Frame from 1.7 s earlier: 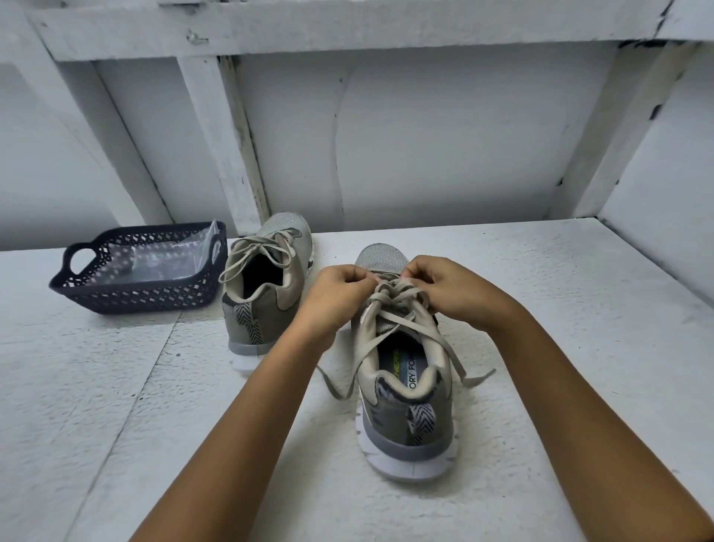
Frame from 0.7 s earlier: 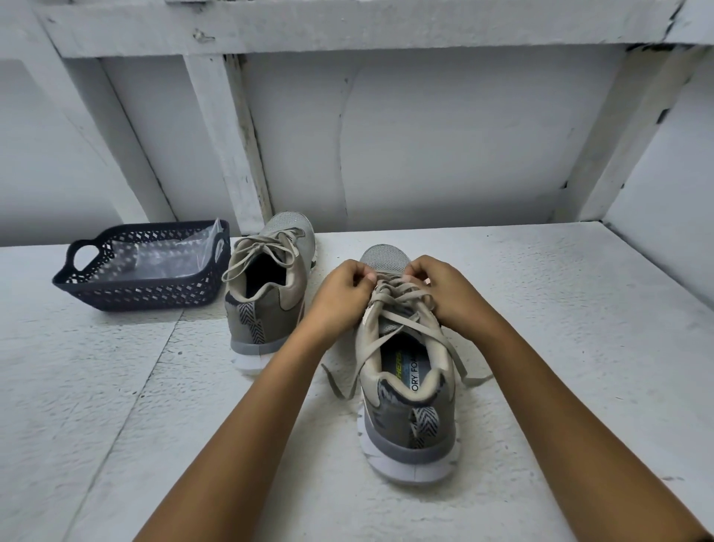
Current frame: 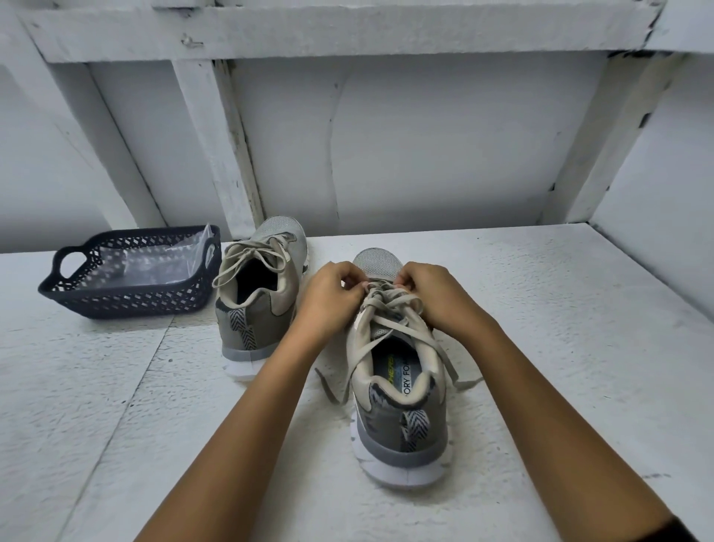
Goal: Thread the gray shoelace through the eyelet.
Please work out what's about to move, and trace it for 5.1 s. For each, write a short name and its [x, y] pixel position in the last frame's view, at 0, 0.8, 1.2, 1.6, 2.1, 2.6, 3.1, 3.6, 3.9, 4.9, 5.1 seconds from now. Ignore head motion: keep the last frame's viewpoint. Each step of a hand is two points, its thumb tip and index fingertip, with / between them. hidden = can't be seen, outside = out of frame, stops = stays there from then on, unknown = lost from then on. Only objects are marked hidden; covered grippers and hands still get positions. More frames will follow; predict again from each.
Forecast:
left hand: [365, 281]/[368, 283] [361, 274]/[373, 276] [369, 265]/[374, 269] [367, 267]/[367, 275] [374, 279]/[377, 282] [352, 273]/[358, 288] [379, 278]/[376, 282] [354, 281]/[359, 300] [355, 274]/[365, 282] [368, 290]/[374, 291] [372, 294]/[376, 293]
right hand: [399, 285]/[394, 284] [399, 276]/[393, 278] [394, 263]/[397, 265] [392, 272]/[393, 277] [385, 285]/[376, 282] [399, 284]/[401, 288] [391, 288]/[386, 294] [405, 282]/[408, 293] [404, 275]/[401, 279] [404, 287]/[396, 295] [394, 291]/[391, 297]

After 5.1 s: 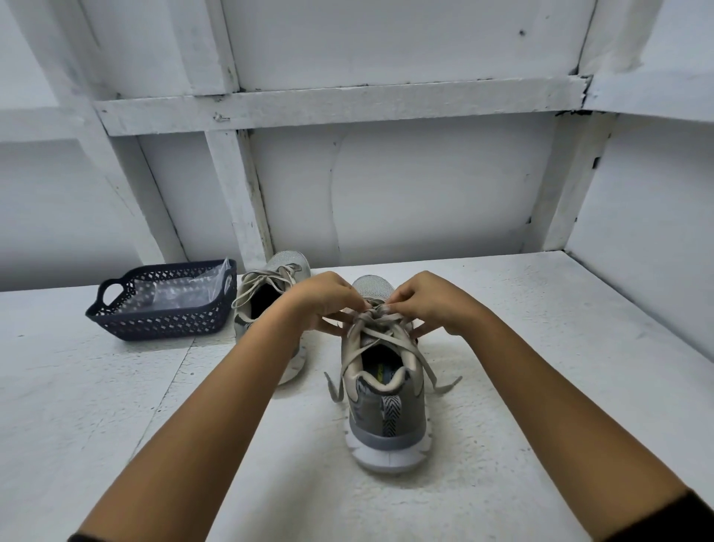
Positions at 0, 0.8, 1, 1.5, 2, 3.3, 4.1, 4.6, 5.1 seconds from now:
left hand: [365, 311]/[368, 309] [382, 306]/[382, 307] [372, 301]/[377, 304] [360, 300]/[361, 299] [350, 300]/[352, 306] [382, 345]/[364, 337] [349, 310]/[343, 314] [358, 337]/[368, 321] [363, 325]/[354, 317]
right hand: [383, 308]/[381, 314] [383, 305]/[374, 308] [385, 305]/[380, 310] [395, 298]/[390, 296] [408, 304]/[405, 311] [388, 346]/[391, 334] [383, 346]/[383, 336] [390, 331]/[386, 320] [380, 339]/[396, 330]

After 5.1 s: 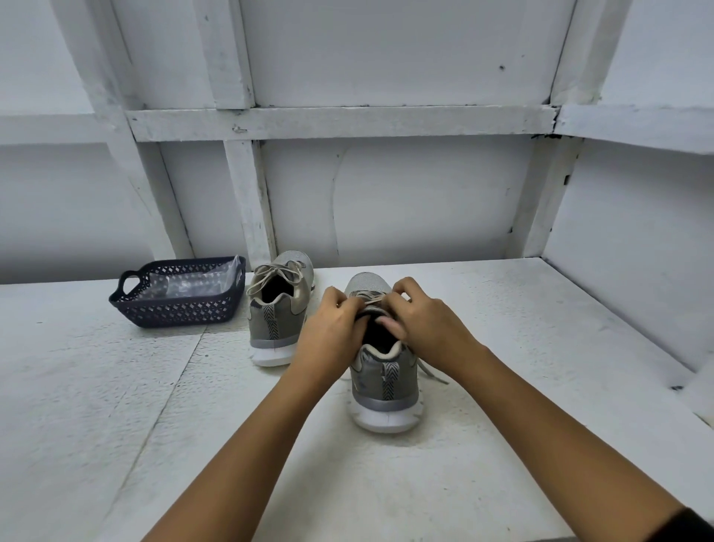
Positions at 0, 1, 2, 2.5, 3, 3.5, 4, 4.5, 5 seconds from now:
left hand: [365, 309]/[357, 303] [354, 295]/[354, 289] [377, 284]/[374, 289] [374, 277]/[371, 278] [378, 283]/[378, 280] [364, 293]/[368, 285] [339, 266]/[357, 281] [372, 288]/[387, 283] [378, 295]/[374, 282]
right hand: [380, 321]/[393, 315] [399, 291]/[398, 294] [374, 286]/[383, 290] [389, 286]/[367, 288] [392, 272]/[382, 268] [402, 282]/[402, 290] [403, 269]/[401, 288] [392, 291]/[381, 278] [390, 295]/[389, 288]

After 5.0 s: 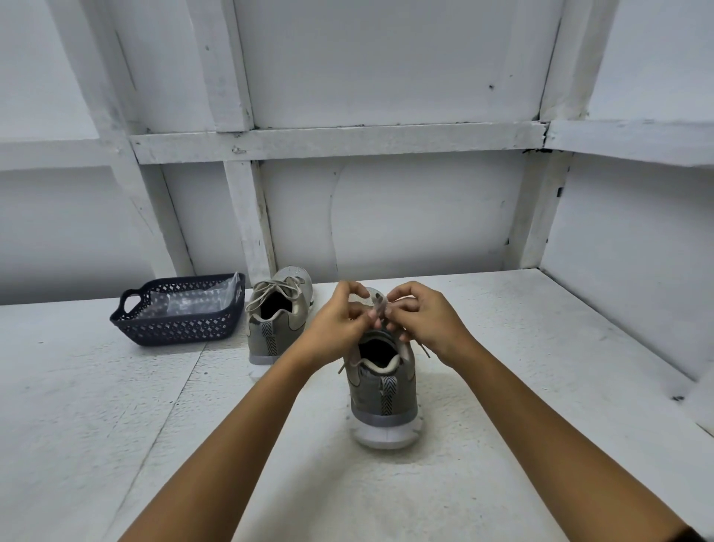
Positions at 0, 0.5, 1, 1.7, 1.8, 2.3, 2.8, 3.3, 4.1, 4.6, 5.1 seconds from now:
gray sneaker: [382, 371] [382, 371] [382, 371] [382, 371] [382, 371] [382, 371] [380, 369] [357, 329] [351, 321] [351, 320] [359, 453]
gray sneaker: [278, 320] [278, 320] [278, 320] [278, 320] [278, 320] [278, 320] [278, 320] [278, 320] [271, 315] [282, 324] outside
gray shoelace: [379, 310] [384, 308] [380, 311] [374, 317] [376, 316] [375, 326] [373, 324] [353, 294] [349, 294] [347, 293] [354, 406]
left hand: [375, 309]/[370, 297] [387, 299]/[388, 287] [369, 298]/[369, 312] [328, 305]/[338, 316] [327, 302]/[337, 314] [365, 336]/[372, 337] [365, 340]/[364, 329] [341, 291]/[355, 291] [305, 332]/[247, 305] [311, 344]/[264, 331] [274, 513]/[190, 469]
right hand: [387, 309]/[385, 302] [388, 288]/[381, 301] [390, 272]/[398, 310] [418, 315]/[415, 324] [420, 312]/[415, 324] [386, 337]/[384, 353] [380, 346]/[391, 314] [370, 293]/[360, 289] [322, 350]/[379, 302] [330, 354]/[376, 313] [320, 535]/[406, 431]

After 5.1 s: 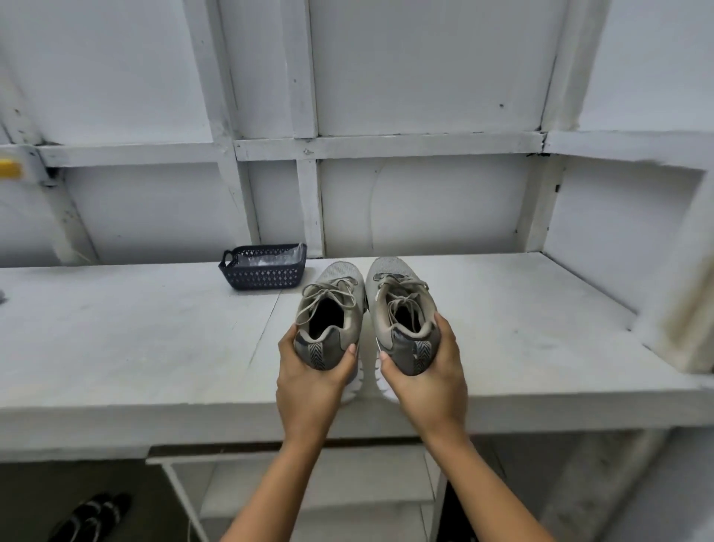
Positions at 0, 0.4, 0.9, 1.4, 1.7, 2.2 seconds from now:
gray sneaker: [403, 322] outside outside [339, 533] [336, 478] [338, 462]
gray sneaker: [330, 322] outside outside [288, 536] [296, 475] [301, 461]
gray shoelace: [400, 294] [337, 518] outside [339, 510] [336, 455] [338, 444]
left hand: [355, 346]/[306, 325] outside outside outside/[271, 534] [311, 479]/[279, 465] [316, 469]/[285, 456]
right hand: [381, 358]/[431, 313] outside outside outside/[361, 523] [319, 496]/[355, 462] [322, 481]/[357, 449]

